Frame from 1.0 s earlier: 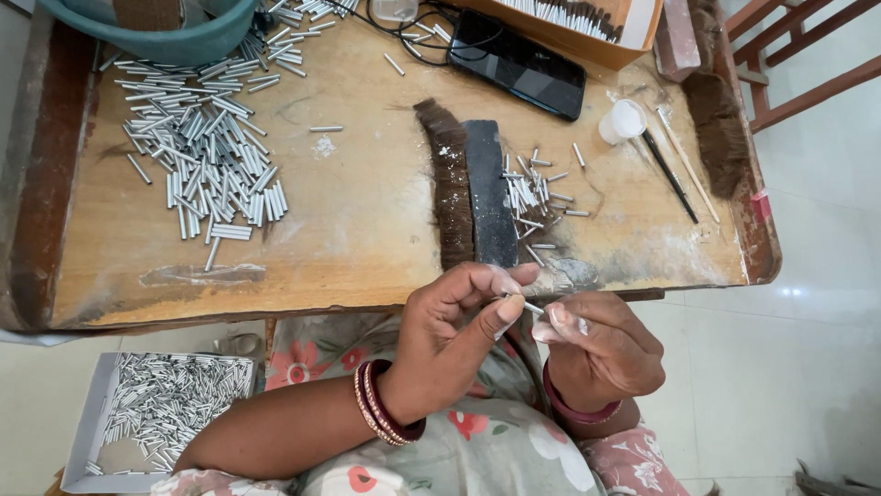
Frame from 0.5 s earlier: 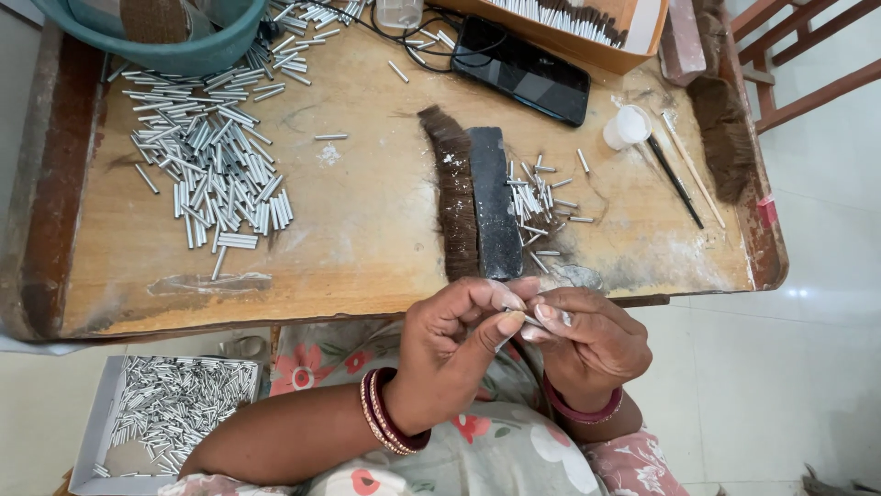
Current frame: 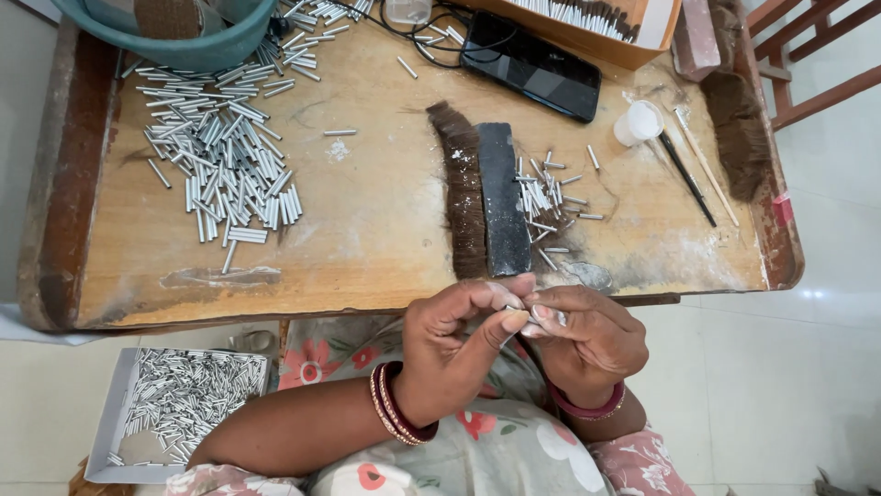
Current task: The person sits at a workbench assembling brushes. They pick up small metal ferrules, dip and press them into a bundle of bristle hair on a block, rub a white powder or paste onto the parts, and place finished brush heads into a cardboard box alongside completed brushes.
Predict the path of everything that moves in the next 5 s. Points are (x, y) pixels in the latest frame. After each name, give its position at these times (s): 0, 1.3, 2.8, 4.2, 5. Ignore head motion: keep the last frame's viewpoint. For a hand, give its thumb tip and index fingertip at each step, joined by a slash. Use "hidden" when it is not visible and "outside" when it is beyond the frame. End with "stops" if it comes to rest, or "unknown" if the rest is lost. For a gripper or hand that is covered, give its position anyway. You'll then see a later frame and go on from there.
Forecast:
small silver metal ferrule: (339, 132) (339, 132) (339, 132) (532, 269) (534, 305)
left hand: (511, 317)/(515, 311) (445, 279)/(441, 234) (493, 298)/(488, 300) (514, 264)/(518, 261) (513, 298)/(519, 289)
right hand: (520, 314)/(544, 312) (472, 262)/(481, 266) (515, 334)/(521, 281) (562, 294)/(561, 278) (523, 326)/(556, 299)

